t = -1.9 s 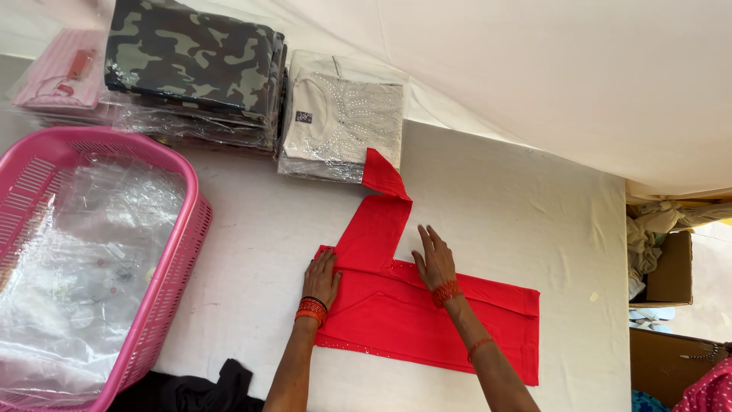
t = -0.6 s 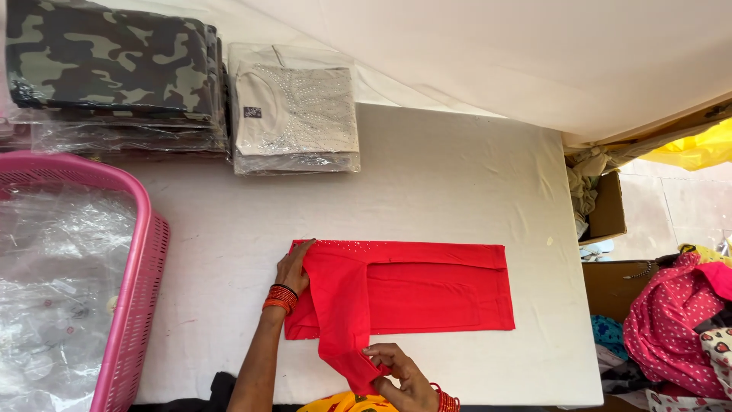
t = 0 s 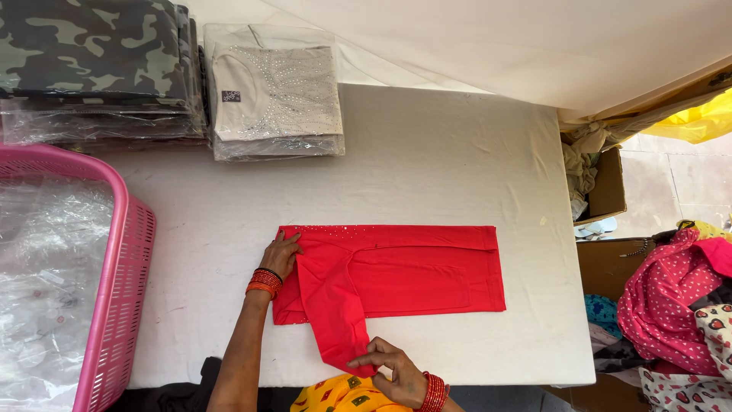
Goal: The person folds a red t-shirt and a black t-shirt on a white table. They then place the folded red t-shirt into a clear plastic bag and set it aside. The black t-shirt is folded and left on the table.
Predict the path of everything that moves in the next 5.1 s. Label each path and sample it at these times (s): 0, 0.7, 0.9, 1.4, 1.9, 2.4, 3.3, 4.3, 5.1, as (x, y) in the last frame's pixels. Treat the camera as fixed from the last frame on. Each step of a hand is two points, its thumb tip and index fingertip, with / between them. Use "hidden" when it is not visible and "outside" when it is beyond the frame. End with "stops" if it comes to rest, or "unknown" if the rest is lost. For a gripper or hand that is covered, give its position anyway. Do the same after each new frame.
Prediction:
red rhinestone t-shirt: (387, 275) (388, 272) (391, 270) (388, 267) (386, 269) (386, 266) (383, 274) (371, 268) (354, 272)
left hand: (291, 256)/(297, 253) (297, 248)/(296, 240) (298, 247)/(296, 243) (313, 244)/(318, 224) (324, 246)/(310, 224) (315, 240)/(298, 220) (342, 276)/(332, 254) (373, 308)/(360, 285) (359, 269)/(381, 258)
right hand: (382, 377)/(353, 369) (455, 267)/(456, 265) (461, 262)/(458, 256) (442, 248)/(447, 235) (415, 243)/(428, 220) (451, 234)/(477, 220) (444, 260)/(498, 252) (440, 264)/(465, 253) (418, 257)/(420, 238)

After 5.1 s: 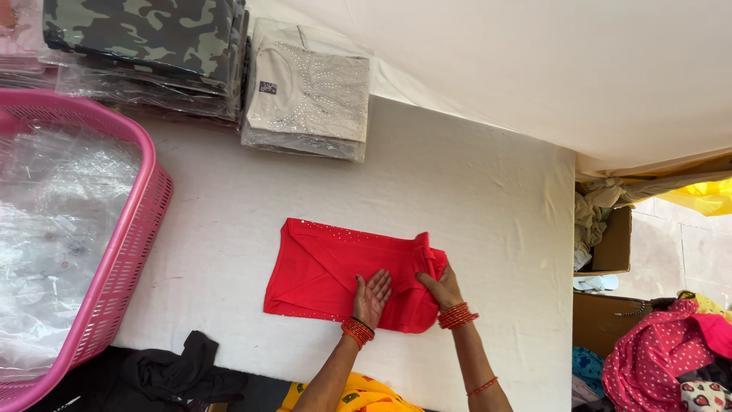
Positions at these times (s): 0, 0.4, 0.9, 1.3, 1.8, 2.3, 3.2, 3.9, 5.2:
red rhinestone t-shirt: (352, 275) (331, 267) (332, 266) (328, 269) (332, 269) (333, 268) (339, 269) (336, 273) (368, 281)
left hand: (358, 273)/(381, 267) (344, 307)/(362, 302) (335, 317)/(360, 332) (324, 341)/(325, 346) (372, 323)/(374, 328) (379, 318)/(380, 322) (342, 263)/(336, 241) (306, 228)/(302, 209) (303, 318)/(319, 312)
right hand: (418, 273)/(424, 256) (323, 264)/(343, 243) (297, 261)/(322, 234) (343, 271)/(349, 254) (384, 235)/(388, 233) (392, 231)/(395, 233) (349, 283)/(358, 256) (380, 259)/(405, 244) (423, 330)/(416, 320)

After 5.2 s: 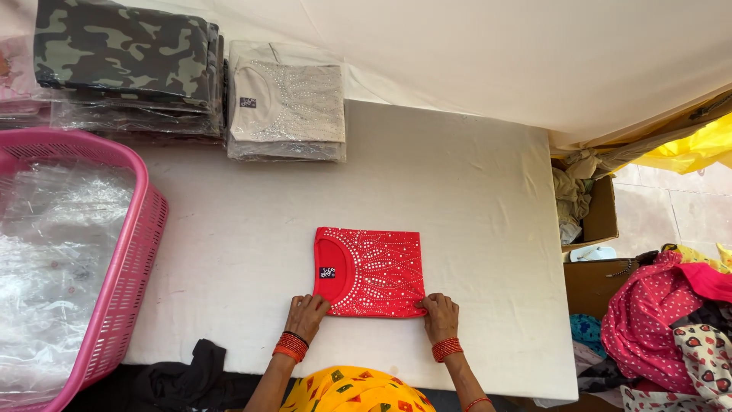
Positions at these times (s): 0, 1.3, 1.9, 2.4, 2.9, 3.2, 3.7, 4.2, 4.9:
red rhinestone t-shirt: (369, 272) (372, 275) (371, 278) (371, 277) (372, 275) (369, 271) (373, 282) (391, 250) (381, 241)
left hand: (310, 315)/(325, 307) (311, 289)/(302, 271) (365, 259)/(354, 234) (344, 247)/(327, 228) (369, 303)/(363, 277) (361, 298)/(359, 273) (330, 246)/(337, 231) (346, 271)/(342, 258) (259, 243)/(260, 235)
right hand: (427, 312)/(420, 304) (406, 304)/(418, 280) (387, 254)/(397, 232) (401, 248)/(423, 230) (386, 297)/(398, 271) (397, 297)/(416, 272) (412, 290)/(423, 290) (434, 222)/(434, 215) (411, 324)/(422, 299)

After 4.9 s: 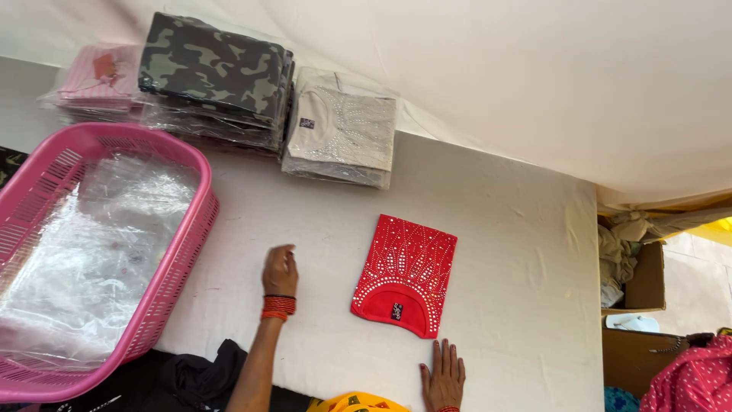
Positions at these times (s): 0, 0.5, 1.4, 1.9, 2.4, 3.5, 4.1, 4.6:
clear plastic bag: hidden hidden hidden hidden (124, 221) (279, 285) (289, 285) (281, 252)
left hand: (289, 254)/(291, 246) (191, 240)/(172, 216) (174, 233)/(164, 235) (172, 242)/(168, 221) (167, 240)/(163, 239) (348, 272)/(342, 272) (343, 314)/(349, 311) (304, 316)/(312, 304)
right hand: (423, 363)/(438, 339) (427, 365)/(441, 343) (423, 358)/(436, 337) (426, 359)/(438, 340) (423, 357)/(434, 338) (429, 343)/(442, 330) (423, 313)/(440, 319) (427, 303)/(436, 302)

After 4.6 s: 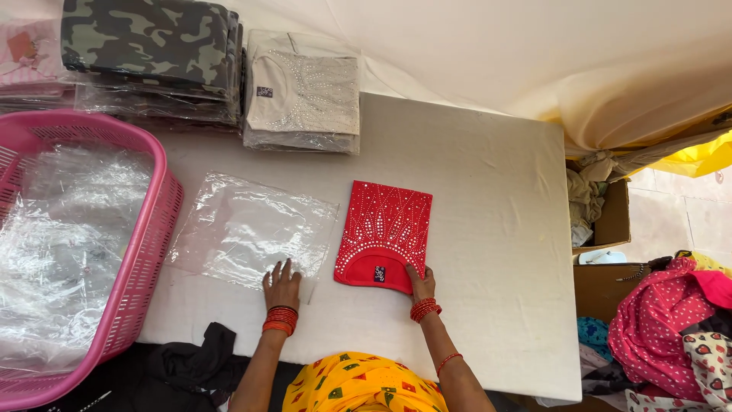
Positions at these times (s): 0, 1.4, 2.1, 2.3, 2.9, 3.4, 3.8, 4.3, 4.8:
red rhinestone t-shirt: (384, 236) (391, 222) (393, 240) stops
clear plastic bag: (254, 233) (251, 233) (254, 232) (256, 233) (252, 238) (238, 203) (269, 252) (285, 237) (280, 238)
left hand: (288, 294)/(294, 281) (316, 261)/(310, 241) (308, 266)/(306, 258) (329, 273)/(312, 262) (305, 221)/(301, 218) (312, 275)/(280, 260) (341, 292)/(326, 274) (325, 278)/(331, 275) (318, 271)/(310, 263)
right hand: (408, 264)/(416, 263) (386, 251)/(392, 251) (398, 277)/(404, 271) stops

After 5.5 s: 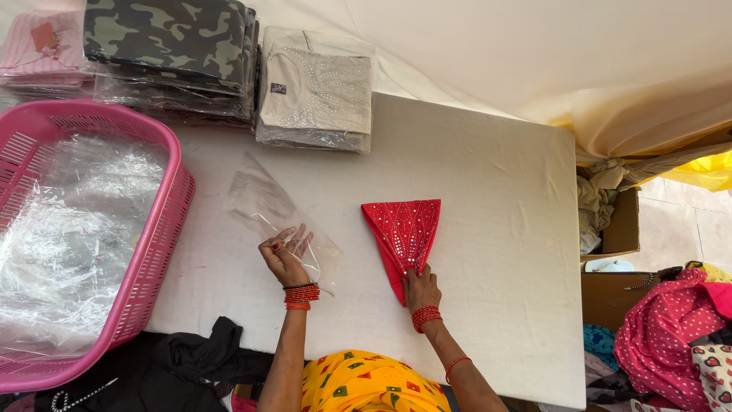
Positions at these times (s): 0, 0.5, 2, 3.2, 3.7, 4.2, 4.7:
red rhinestone t-shirt: (404, 240) (406, 250) (406, 250) (406, 250) (408, 248) (415, 248) (420, 251)
clear plastic bag: (280, 227) (294, 260) (303, 243) (283, 248) (280, 249) (285, 249) (285, 252)
left hand: (277, 239)/(283, 239) (300, 307)/(306, 302) (336, 294)/(326, 280) (319, 279)/(324, 261) (320, 288)/(331, 271) (322, 287)/(332, 273) (325, 281)/(334, 261)
right hand: (404, 279)/(409, 272) (373, 284)/(382, 261) (361, 290)/(370, 263) (376, 265)/(375, 247) (391, 269)/(415, 250) (406, 273)/(419, 275) (417, 276)/(433, 270)

